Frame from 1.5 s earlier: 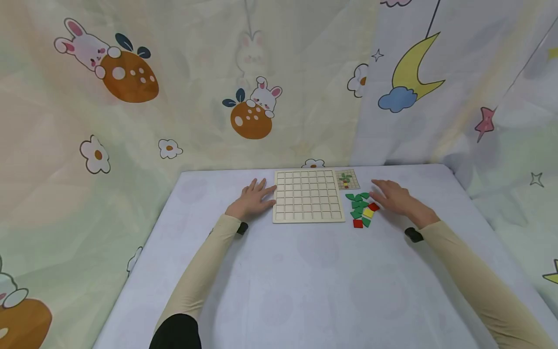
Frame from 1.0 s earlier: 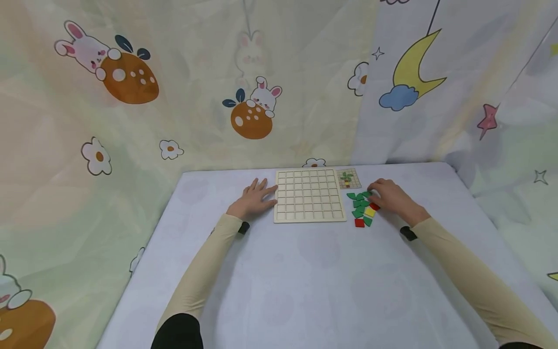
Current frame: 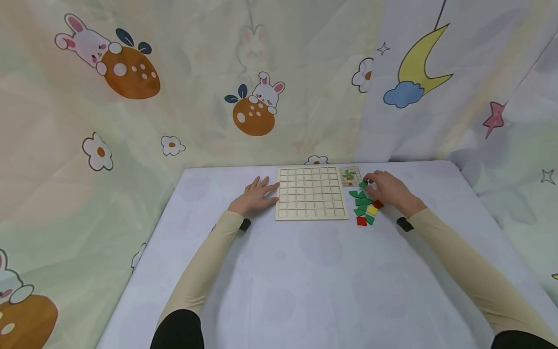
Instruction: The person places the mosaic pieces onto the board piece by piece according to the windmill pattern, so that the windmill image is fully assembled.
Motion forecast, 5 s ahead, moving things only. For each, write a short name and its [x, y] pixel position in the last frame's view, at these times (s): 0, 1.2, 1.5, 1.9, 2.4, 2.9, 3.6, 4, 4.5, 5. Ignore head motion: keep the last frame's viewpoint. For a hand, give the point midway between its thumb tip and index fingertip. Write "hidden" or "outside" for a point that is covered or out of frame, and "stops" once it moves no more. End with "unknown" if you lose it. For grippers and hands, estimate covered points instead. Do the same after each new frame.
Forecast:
green quarter-circle mosaic piece: [364, 184] [308, 177] stops
right hand: [368, 187] [310, 178] [310, 177] [310, 178] [311, 178] [312, 178] [334, 183] [349, 189] [357, 196] [354, 198]

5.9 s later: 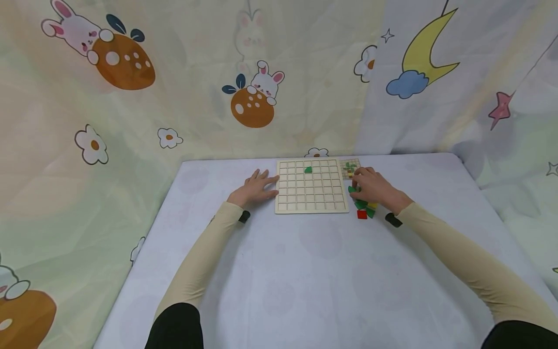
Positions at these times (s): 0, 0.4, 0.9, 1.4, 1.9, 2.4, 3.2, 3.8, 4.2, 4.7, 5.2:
green quarter-circle mosaic piece: [351, 189] [345, 179] [336, 177] [335, 184] [321, 176] [310, 175] stops
right hand: [355, 193] [349, 183] [335, 182] [340, 187] [325, 181] [314, 179] [312, 179] [311, 177] [316, 179] [351, 177] [367, 188]

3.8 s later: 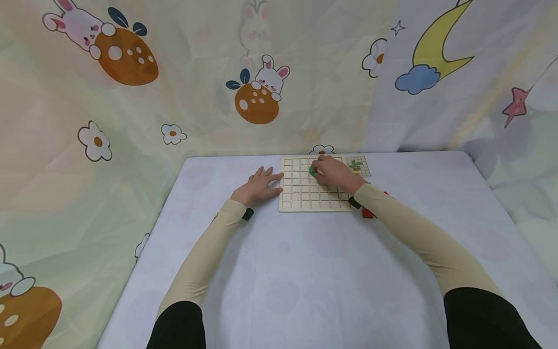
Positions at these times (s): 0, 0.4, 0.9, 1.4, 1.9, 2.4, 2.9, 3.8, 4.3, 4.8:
green quarter-circle mosaic piece: hidden hidden [368, 189] [368, 189] [366, 185] [362, 186] [360, 184] [360, 183] [350, 179] [327, 180]
right hand: [316, 175] [321, 177] [357, 176] [374, 187] [371, 189] [365, 186] [364, 185] [361, 186] [351, 183] [327, 184]

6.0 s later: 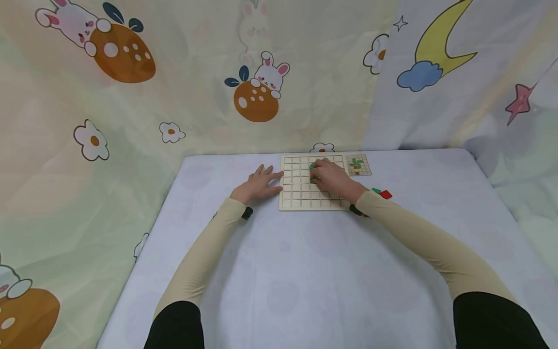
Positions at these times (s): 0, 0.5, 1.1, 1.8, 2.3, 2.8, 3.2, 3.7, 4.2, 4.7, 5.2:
green quarter-circle mosaic piece: [365, 194] [365, 194] [365, 194] [365, 194] [366, 191] [361, 187] [361, 187] [361, 187] [359, 185] [328, 185] [304, 182]
right hand: [315, 182] [316, 182] [324, 183] [360, 188] [371, 196] [367, 192] [363, 190] [363, 190] [361, 187] [329, 188] [306, 181]

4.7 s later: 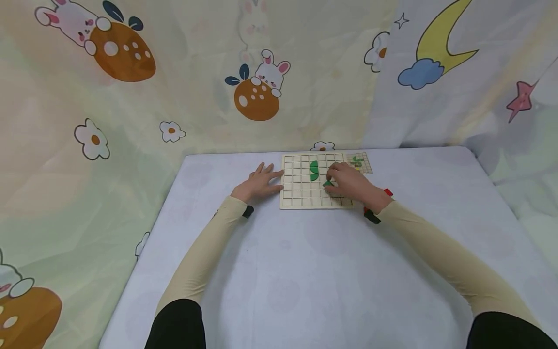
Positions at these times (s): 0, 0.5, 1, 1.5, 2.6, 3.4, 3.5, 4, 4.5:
green quarter-circle mosaic piece: [329, 183] [304, 181] stops
right hand: [330, 187] [306, 180] [304, 182] [310, 183] [309, 178] [311, 178] [313, 180] [334, 182] [362, 187]

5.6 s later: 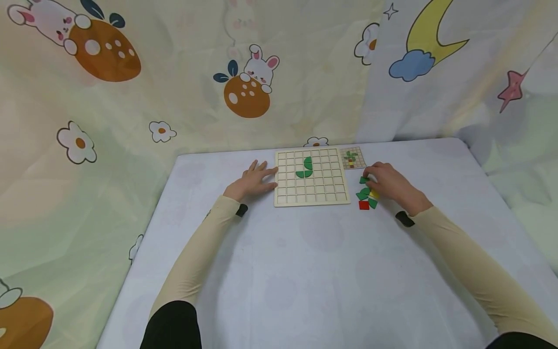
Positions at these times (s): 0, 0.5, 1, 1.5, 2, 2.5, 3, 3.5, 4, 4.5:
green quarter-circle mosaic piece: [364, 180] [358, 179] [360, 179] [362, 179] [362, 179] [362, 179] [333, 167] [319, 164] stops
right hand: [369, 183] [364, 182] [359, 183] [366, 180] [366, 183] [366, 181] [335, 169] [320, 166] stops

